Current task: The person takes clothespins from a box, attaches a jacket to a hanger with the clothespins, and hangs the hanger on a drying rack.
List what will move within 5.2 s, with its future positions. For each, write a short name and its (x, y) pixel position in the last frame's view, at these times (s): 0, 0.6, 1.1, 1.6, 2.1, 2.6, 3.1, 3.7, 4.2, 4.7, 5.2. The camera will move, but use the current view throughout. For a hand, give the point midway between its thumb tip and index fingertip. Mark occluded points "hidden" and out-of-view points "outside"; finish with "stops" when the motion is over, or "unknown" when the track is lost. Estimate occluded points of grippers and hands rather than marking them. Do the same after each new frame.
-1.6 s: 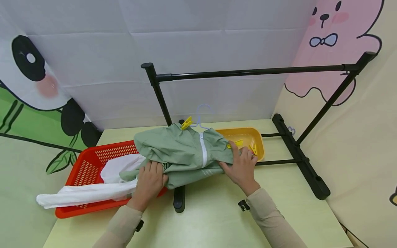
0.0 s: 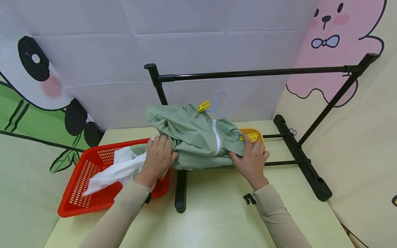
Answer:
green and white jacket clipped to a blue hanger with yellow clothespins: (194, 140) (199, 137) (205, 135) (213, 133) (223, 131) (232, 130) (242, 129) (252, 130) (264, 129) (274, 128) (280, 127)
left hand: (165, 147) (171, 141) (179, 135) (189, 131) (199, 126) (208, 122) (219, 120) (232, 120) (245, 116) (256, 114) (262, 112)
right hand: (230, 142) (234, 141) (239, 140) (247, 139) (257, 138) (265, 137) (273, 137) (284, 139) (296, 139) (307, 140) (312, 139)

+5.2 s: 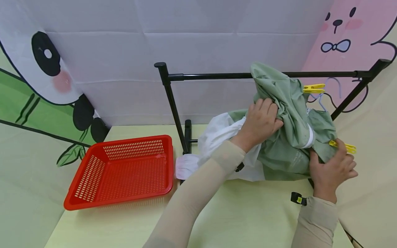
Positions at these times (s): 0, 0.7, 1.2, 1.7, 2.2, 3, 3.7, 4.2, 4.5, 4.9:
green and white jacket clipped to a blue hanger with yellow clothespins: (287, 130) (280, 136) (276, 139) (270, 142) (265, 144) (260, 147) (256, 148) (255, 149) stops
left hand: (271, 114) (259, 123) (253, 129) (246, 133) (239, 136) (231, 142) (228, 146) (225, 146) (226, 145) (224, 138)
right hand: (319, 144) (314, 148) (311, 152) (305, 154) (300, 154) (294, 156) (291, 157) (289, 157) stops

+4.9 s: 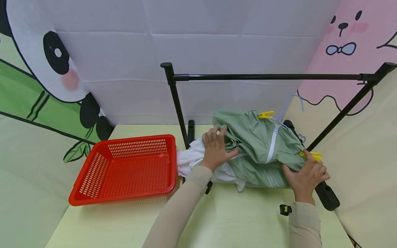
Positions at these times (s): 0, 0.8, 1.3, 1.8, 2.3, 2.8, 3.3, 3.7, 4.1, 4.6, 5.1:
green and white jacket clipped to a blue hanger with yellow clothespins: (256, 150) (253, 151) (251, 152) (250, 154) (249, 155) (248, 156) (247, 157) (246, 158) (245, 158) stops
left hand: (227, 138) (220, 127) (220, 132) (218, 137) (215, 140) (213, 142) (213, 144) (211, 144) (209, 144) (205, 141) (202, 139)
right hand: (290, 156) (286, 155) (283, 155) (282, 156) (281, 156) (279, 156) (277, 157) (276, 157) (274, 157) (272, 157) (269, 157)

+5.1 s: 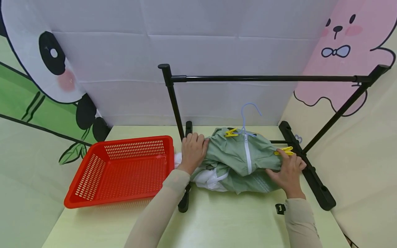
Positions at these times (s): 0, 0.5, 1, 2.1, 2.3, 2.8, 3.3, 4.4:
green and white jacket clipped to a blue hanger with yellow clothespins: (240, 160) (239, 159) (237, 159) (235, 157) (235, 156) (234, 155) (233, 154) (230, 154)
left hand: (199, 140) (198, 140) (196, 139) (190, 137) (189, 136) (186, 135) (183, 135) (178, 135)
right hand: (266, 157) (264, 156) (262, 155) (267, 155) (273, 152) (287, 143) (304, 133) (325, 120)

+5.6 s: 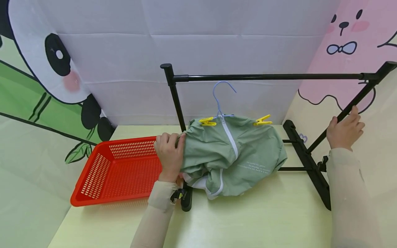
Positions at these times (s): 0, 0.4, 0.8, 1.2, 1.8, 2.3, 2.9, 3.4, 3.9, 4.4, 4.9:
green and white jacket clipped to a blue hanger with yellow clothespins: (230, 154) (230, 153) (230, 153) (229, 153) (227, 151) (226, 150) (226, 148) (225, 147) stops
left hand: (176, 135) (176, 136) (176, 136) (175, 136) (173, 134) (172, 131) (172, 129) (172, 126) stops

